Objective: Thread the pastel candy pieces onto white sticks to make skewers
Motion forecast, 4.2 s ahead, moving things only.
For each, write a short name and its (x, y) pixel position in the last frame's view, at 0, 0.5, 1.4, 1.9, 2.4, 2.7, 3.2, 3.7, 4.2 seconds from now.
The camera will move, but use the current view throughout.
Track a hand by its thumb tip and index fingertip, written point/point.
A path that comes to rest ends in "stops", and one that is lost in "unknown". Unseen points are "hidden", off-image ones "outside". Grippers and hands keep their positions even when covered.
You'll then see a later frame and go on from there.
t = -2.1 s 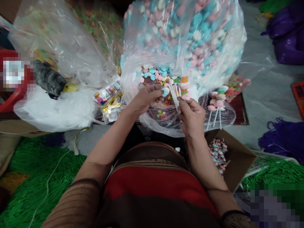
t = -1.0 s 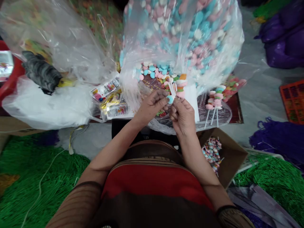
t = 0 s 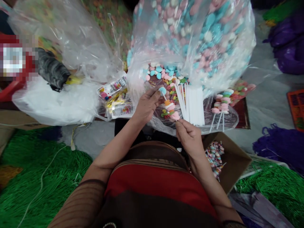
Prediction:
candy skewer on white stick: (172, 111) (175, 114) (172, 109) (171, 112) (173, 105) (173, 104) (170, 102) (214, 102) (231, 100)
blue and white marshmallow candy: (162, 91) (165, 96) (168, 94) (165, 95) (169, 89) (172, 88) (169, 90) (217, 93) (237, 89)
left hand: (163, 90)/(163, 87) (167, 98)/(167, 93) (168, 92)/(170, 92) (162, 87)/(165, 91) (178, 112)/(181, 104) (180, 112)/(181, 108) (177, 106)/(176, 98) (172, 103)/(173, 98) (165, 98)/(164, 96)
right hand: (176, 122)/(168, 122) (178, 125)/(174, 132) (173, 118)/(171, 121) (175, 119)/(172, 126) (173, 115)/(172, 119) (171, 116)/(169, 123) (170, 118)/(165, 121) (216, 117)/(207, 116) (228, 114)/(227, 110)

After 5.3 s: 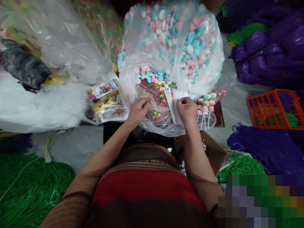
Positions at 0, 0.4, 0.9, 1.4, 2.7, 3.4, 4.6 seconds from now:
white skewer stick: hidden (184, 103) (177, 108) (172, 108) (176, 111) (176, 107) (174, 103)
blue and pink marshmallow candy: hidden hidden hidden hidden hidden (147, 80) (162, 102)
left hand: (150, 103)/(153, 101) (162, 109)/(164, 108) (164, 109)/(166, 107) (160, 100)/(157, 107) (145, 80)/(145, 79) (144, 83)/(148, 82) (166, 102)/(164, 99)
right hand: (179, 100)/(178, 101) (190, 97)/(189, 98) (181, 106)/(181, 106) (186, 107)/(187, 104) (175, 109)/(169, 110) (173, 106)/(169, 108) (165, 102)/(164, 103)

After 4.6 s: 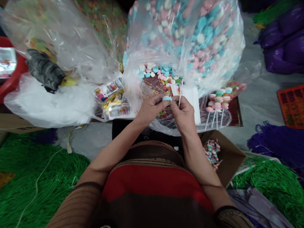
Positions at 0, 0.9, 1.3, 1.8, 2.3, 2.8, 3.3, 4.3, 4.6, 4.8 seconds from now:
white skewer stick: (180, 100) (168, 111) (169, 111) (168, 110) (193, 105) (192, 106) (171, 108) (172, 108) (172, 108) (176, 107)
blue and pink marshmallow candy: (167, 99) (163, 96) (165, 100) (163, 97) (193, 101) (192, 103) (171, 108) (172, 108) (171, 107) (176, 105)
yellow gummy ring: hidden hidden hidden hidden hidden hidden (159, 85) (164, 88) (166, 92) (175, 100)
left hand: (170, 99)/(169, 96) (165, 95)/(167, 93) (166, 104)/(169, 96) (165, 100)/(168, 96) (163, 98)/(166, 99) (161, 94)/(166, 92) (159, 84)/(159, 82) (163, 88)/(163, 87) (167, 96)/(169, 95) (172, 96)/(175, 96)
right hand: (169, 99)/(169, 100) (167, 115)/(161, 109) (167, 114)/(161, 112) (166, 111)/(165, 118) (192, 103)/(186, 108) (191, 107)/(184, 111) (171, 113)/(166, 116) (172, 113)/(166, 116) (170, 111)/(166, 116) (175, 107)/(171, 113)

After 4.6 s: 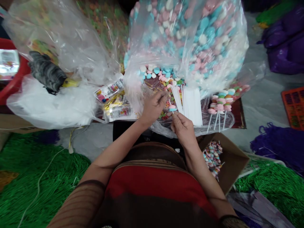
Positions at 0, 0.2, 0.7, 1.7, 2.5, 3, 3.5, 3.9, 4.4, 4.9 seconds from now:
white skewer stick: (173, 110) (177, 109) (179, 107) (176, 97) (176, 112) (173, 115) (174, 110) (182, 106) (182, 106) (177, 107)
blue and pink marshmallow candy: (172, 109) (177, 107) (179, 106) (176, 96) (176, 112) (173, 115) (174, 110) (182, 107) (182, 107) (177, 108)
yellow gummy ring: (167, 94) (176, 101) (180, 101) (176, 90) (174, 107) (171, 110) (173, 106) (182, 103) (183, 103) (176, 104)
pink marshmallow candy: hidden hidden hidden (169, 101) (161, 93) (163, 94) (173, 101) (183, 98) (183, 98) (176, 100)
left hand: (168, 98)/(170, 97) (173, 98)/(176, 97) (160, 80)/(162, 77) (169, 98)/(168, 98) (162, 92)/(161, 89) (164, 95)/(163, 91) (169, 104)/(176, 100) (155, 85)/(160, 83) (158, 85)/(159, 85) (160, 86)/(161, 84)
right hand: (171, 113)/(167, 117) (176, 109)/(172, 114) (177, 109)/(172, 113) (169, 101)/(170, 104) (178, 115)/(171, 118) (175, 120)/(169, 122) (174, 114)/(169, 120) (179, 110)/(175, 112) (180, 110)/(175, 113) (176, 111)/(171, 115)

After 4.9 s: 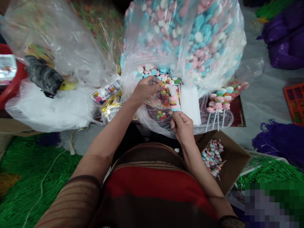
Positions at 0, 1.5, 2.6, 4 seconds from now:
white skewer stick: (174, 107) (170, 110) (169, 108) (179, 89)
blue and pink marshmallow candy: (175, 108) (171, 112) (170, 110) (179, 93)
yellow gummy ring: (174, 104) (169, 107) (168, 105) (179, 87)
pink marshmallow candy: (173, 99) (167, 102) (167, 101) (180, 82)
orange gummy candy: (159, 84) (161, 89) (165, 97) (179, 76)
left hand: (158, 86)/(159, 84) (160, 89)/(159, 88) (165, 90)/(170, 97) (168, 97)/(167, 94)
right hand: (174, 111)/(169, 115) (171, 115)/(166, 120) (169, 113)/(168, 113) (172, 96)/(172, 99)

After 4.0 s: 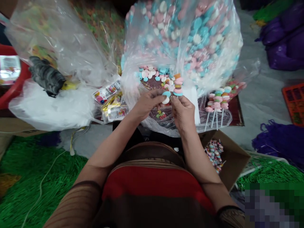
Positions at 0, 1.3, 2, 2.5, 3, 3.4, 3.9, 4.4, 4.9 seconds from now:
white skewer stick: (178, 89) (180, 90) (168, 109) (169, 110) (169, 112) (166, 112) (166, 107) (164, 108) (158, 108)
blue and pink marshmallow candy: (178, 92) (180, 95) (171, 113) (171, 114) (172, 115) (168, 116) (168, 111) (166, 111) (160, 112)
yellow gummy ring: (178, 87) (180, 89) (168, 108) (168, 110) (169, 112) (166, 112) (166, 107) (164, 107) (158, 108)
pink marshmallow candy: (179, 81) (181, 84) (166, 104) (166, 106) (166, 108) (164, 107) (163, 103) (163, 103) (156, 103)
orange gummy candy: (178, 76) (181, 79) (162, 100) (162, 103) (163, 104) (162, 104) (161, 99) (161, 100) (168, 99)
blue and white marshmallow candy: (166, 97) (169, 100) (156, 93) (155, 93) (156, 95) (159, 96) (156, 93) (159, 98) (153, 96)
left hand: (167, 96)/(166, 94) (173, 101)/(169, 105) (161, 92)/(157, 94) (160, 94)/(154, 95) (160, 98)/(156, 96) (157, 100)/(157, 98) (156, 96)/(155, 94) (156, 103)/(164, 94) (155, 89)/(157, 96)
right hand: (171, 95)/(171, 98) (170, 97)/(173, 103) (171, 118)/(166, 122) (172, 120)/(167, 123) (171, 120)/(169, 125) (169, 121)/(164, 124) (164, 116)/(159, 118) (163, 116)/(158, 119) (160, 118)/(156, 116)

